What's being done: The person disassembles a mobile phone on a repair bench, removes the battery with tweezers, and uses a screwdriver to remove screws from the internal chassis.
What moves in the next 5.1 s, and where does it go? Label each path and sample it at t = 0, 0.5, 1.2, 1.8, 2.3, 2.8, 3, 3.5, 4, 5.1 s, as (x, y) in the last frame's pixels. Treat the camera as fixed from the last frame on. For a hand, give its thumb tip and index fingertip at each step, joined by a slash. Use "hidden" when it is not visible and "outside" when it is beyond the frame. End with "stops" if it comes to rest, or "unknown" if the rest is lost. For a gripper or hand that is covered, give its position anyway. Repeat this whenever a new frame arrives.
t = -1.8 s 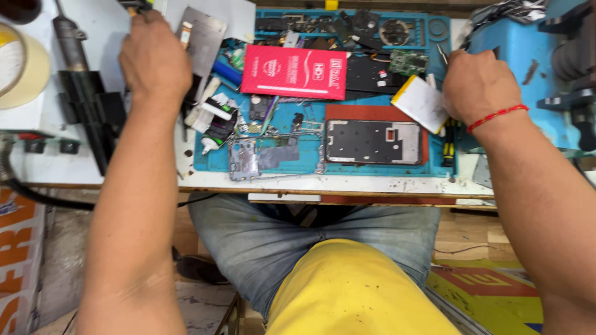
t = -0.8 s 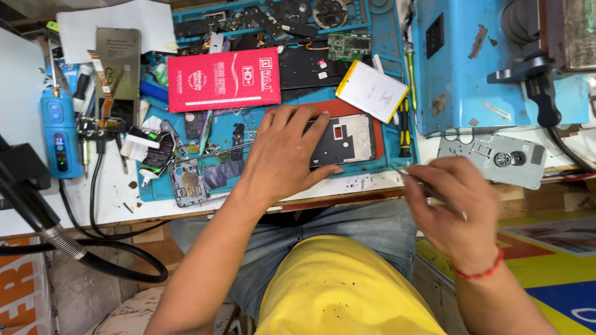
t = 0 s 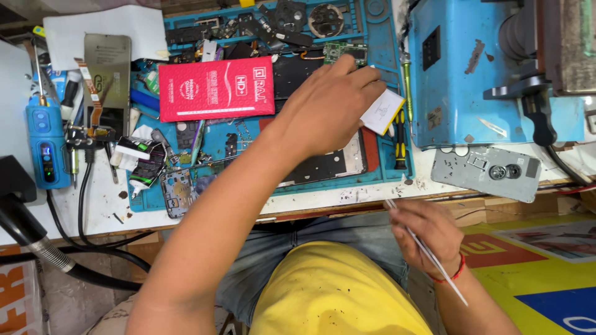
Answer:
white phone battery with yellow edges: (382, 110) (385, 111) (358, 193) (360, 200) (229, 194) (395, 207) (463, 194) (541, 174) (528, 175) (503, 173)
plain steel tweezers: (428, 254) (418, 257) (430, 234) (414, 232) (410, 244) (433, 252) (502, 253) (566, 220) (557, 222) (383, 208)
black and silver phone display chassis: (321, 163) (321, 163) (321, 163) (321, 163) (321, 163) (321, 163) (321, 163) (321, 163) (321, 163) (304, 160)
left hand: (352, 118)/(373, 94) (371, 111)/(391, 92) (346, 221)/(352, 219) (334, 220)/(333, 204) (233, 216)/(225, 199) (398, 230)/(393, 206) (436, 240)/(431, 217) (383, 247)/(378, 238) (376, 251)/(370, 243) (294, 199)/(271, 137)
right hand: (393, 220)/(395, 210) (385, 239)/(388, 227) (409, 220)/(408, 203) (380, 215)/(397, 206) (374, 223)/(387, 216) (394, 241)/(424, 225) (466, 230)/(500, 211) (515, 196)/(563, 198) (505, 199)/(554, 198) (366, 182)/(371, 171)

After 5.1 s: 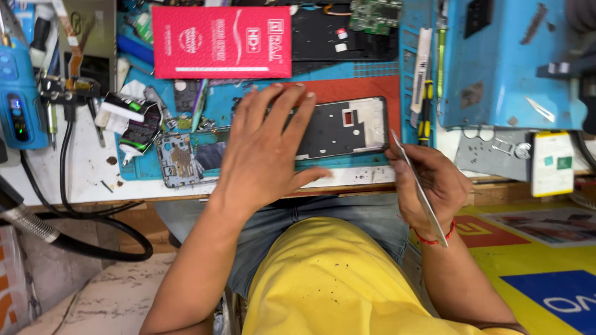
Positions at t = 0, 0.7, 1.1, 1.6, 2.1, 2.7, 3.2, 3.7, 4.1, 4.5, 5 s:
plain steel tweezers: (420, 191) (426, 193) (417, 195) (416, 196) (427, 203) (421, 200) (417, 193) (418, 193) (439, 199) stops
black and silver phone display chassis: (331, 129) (344, 128) (344, 128) (349, 132) (361, 134) (355, 131) (352, 132) (359, 131) (356, 131) (353, 133) (353, 135)
grey phone mid-frame: (200, 155) (227, 146) (200, 146) stops
left hand: (321, 172)/(304, 97) (242, 176)/(234, 118) (347, 166)/(340, 95) (365, 155)/(353, 91) (374, 157)/(362, 94) (371, 156)/(355, 95) (371, 156)/(354, 97) (368, 157)/(354, 95) (369, 162)/(353, 98) stops
right hand: (404, 160)/(410, 149) (409, 163)/(418, 158) (396, 162)/(409, 162) (396, 161)/(411, 163) (407, 164)/(421, 165) (403, 165)/(416, 166) (400, 159)/(411, 162) (404, 163)/(414, 153) (414, 155)/(425, 155) (411, 154)/(418, 148) (407, 156)/(413, 153)

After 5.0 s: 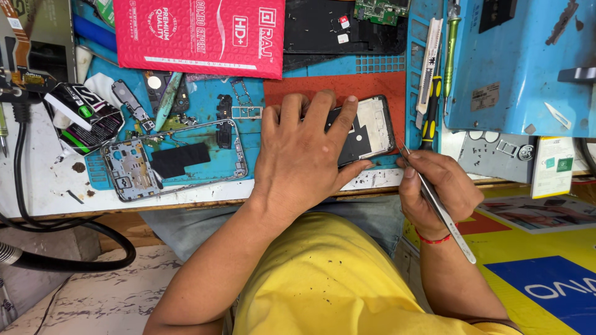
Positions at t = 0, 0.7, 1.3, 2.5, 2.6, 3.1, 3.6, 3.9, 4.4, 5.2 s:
plain steel tweezers: (439, 204) (437, 209) (432, 207) (439, 202) (441, 203) (440, 203) (431, 201) (433, 199) (428, 162) (448, 143)
right hand: (407, 161)/(414, 157) (410, 163)/(414, 157) (404, 160)/(409, 153) (408, 154)/(413, 152) (410, 154)/(414, 152) (408, 155)/(413, 151) (400, 147)/(406, 141) (398, 147)/(403, 136) (395, 127)/(403, 121) (396, 104)/(404, 98)

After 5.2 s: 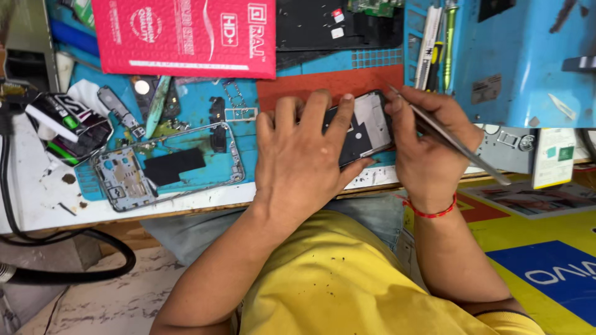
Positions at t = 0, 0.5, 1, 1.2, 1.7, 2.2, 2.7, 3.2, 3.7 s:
plain steel tweezers: (449, 137) (438, 142) (457, 162) (430, 186) (432, 214) (314, 127) (340, 117) (345, 115) (347, 107)
black and silver phone display chassis: (346, 133) (346, 133) (342, 126) (328, 131) (328, 131) (301, 144) (296, 143) (287, 145) (283, 148)
left hand: (364, 165)/(346, 98) (364, 165)/(346, 98) (355, 179)/(333, 104) (338, 209)/(323, 182) (298, 209)/(284, 199) (284, 181)/(271, 163) (282, 176)/(274, 160) (271, 175)/(274, 161) (271, 176)/(275, 159)
right hand: (395, 99)/(404, 92) (388, 102)/(397, 92) (391, 132)/(407, 120) (359, 166)/(373, 151) (335, 191)/(336, 186) (283, 134)/(283, 121) (277, 122)/(281, 116) (282, 116)/(290, 113) (278, 112)/(289, 111)

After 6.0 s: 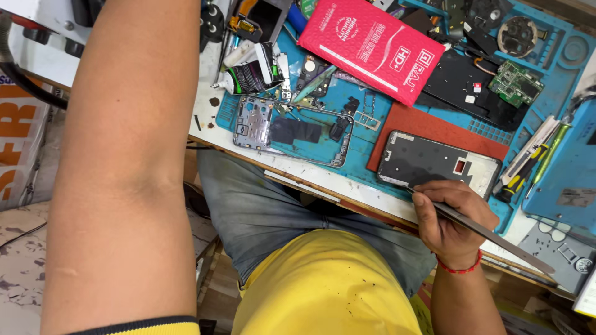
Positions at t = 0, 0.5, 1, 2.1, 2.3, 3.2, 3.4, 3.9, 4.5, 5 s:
plain steel tweezers: (482, 231) (471, 159) hidden hidden hidden hidden hidden hidden hidden hidden
steel tweezers with perforated handle: hidden hidden hidden (469, 182) (460, 166) (465, 163) (447, 169) (465, 170) (462, 157) (456, 162)
black and silver phone display chassis: (438, 167) (438, 167) (438, 167) (424, 160) (416, 158) (415, 157) (410, 155) (410, 159) (408, 157) (404, 155)
right hand: (419, 189)/(432, 195) (420, 171)/(420, 182) unknown

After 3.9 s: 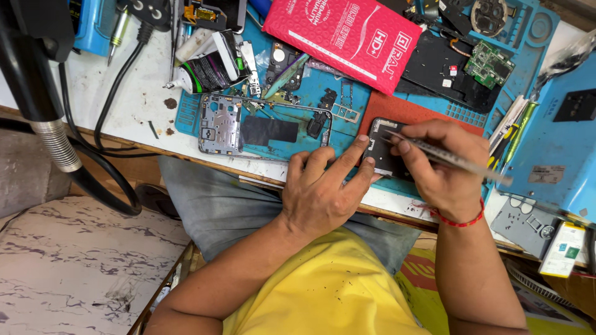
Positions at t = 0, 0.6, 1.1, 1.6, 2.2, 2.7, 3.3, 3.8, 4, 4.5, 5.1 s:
steel tweezers with perforated handle: (447, 156) (444, 142) (438, 148) (441, 149) (444, 138) (442, 141) (446, 138) (450, 139) (474, 152) (507, 167) (532, 175)
black and silver phone display chassis: (393, 154) (390, 152) (386, 149) (388, 149) (393, 152) (394, 150) (399, 153) (402, 149) (417, 150) (453, 161) (467, 160)
left hand: (375, 177)/(369, 160) (376, 177)/(368, 160) (376, 175)/(367, 161) (375, 175)/(368, 160) (377, 177)/(370, 161) (377, 176)/(369, 161) (379, 177)/(371, 162) (380, 176)/(372, 161) (380, 177)/(373, 161) (394, 182)/(380, 170) (401, 183)/(386, 164)
right hand: (405, 139)/(409, 134) (399, 129)/(408, 127) (390, 137)/(402, 134) (391, 136)/(401, 135) (394, 129)/(405, 126) (393, 128)/(406, 124) (392, 130)/(404, 126) (400, 124)/(411, 124) (424, 131)/(437, 134) (455, 139)/(466, 139) (496, 145)/(504, 151)

